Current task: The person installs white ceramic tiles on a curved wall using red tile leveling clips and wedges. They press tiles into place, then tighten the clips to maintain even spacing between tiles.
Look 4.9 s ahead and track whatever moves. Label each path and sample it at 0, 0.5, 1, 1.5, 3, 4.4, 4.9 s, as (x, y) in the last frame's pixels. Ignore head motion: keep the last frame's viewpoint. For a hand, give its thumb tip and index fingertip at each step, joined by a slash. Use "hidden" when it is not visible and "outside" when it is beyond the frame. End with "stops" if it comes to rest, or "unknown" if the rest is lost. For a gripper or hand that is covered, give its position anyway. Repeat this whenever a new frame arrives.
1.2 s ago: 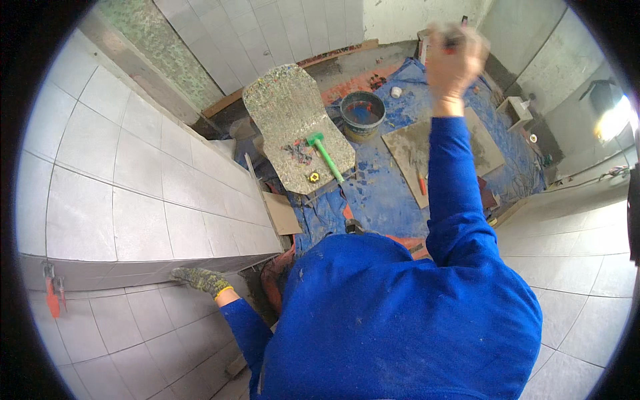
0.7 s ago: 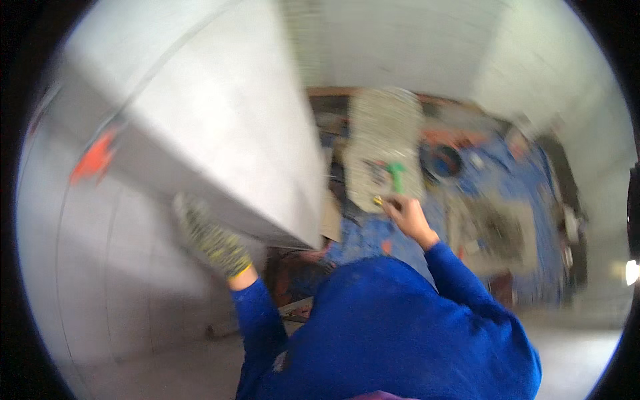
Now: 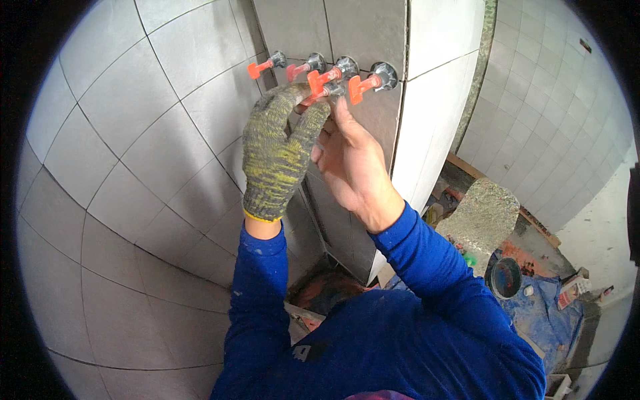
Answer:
left hand: (319, 114)/(306, 93) (306, 119)/(303, 101) (303, 123)/(311, 106) (312, 114)/(307, 94) (375, 124)/(341, 94) (358, 106)/(332, 82) (384, 159)/(353, 110)
right hand: (346, 101)/(310, 94) (348, 97)/(306, 84) (342, 86)/(316, 84) (343, 144)/(336, 156) (522, 299)/(521, 292) (443, 364)/(449, 365) (459, 353)/(459, 354)

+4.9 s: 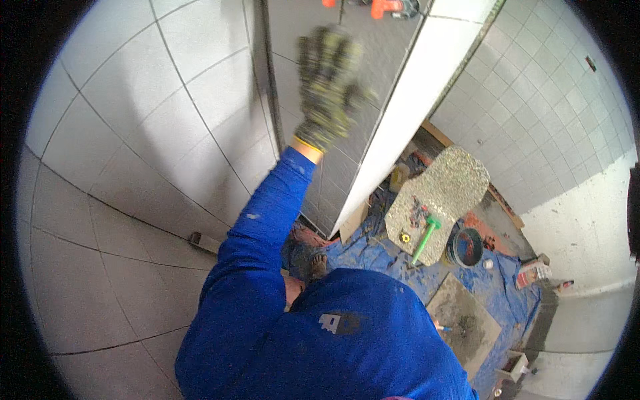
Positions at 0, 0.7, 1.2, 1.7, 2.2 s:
left hand: (374, 98)/(350, 43) (356, 89)/(313, 45) (316, 194)/(307, 174) (344, 128)/(359, 101) (345, 240)/(330, 234)
right hand: (422, 315)/(421, 316) (422, 307)/(422, 305) (415, 290)/(415, 290) (419, 277)/(419, 275) (444, 307)/(444, 303)

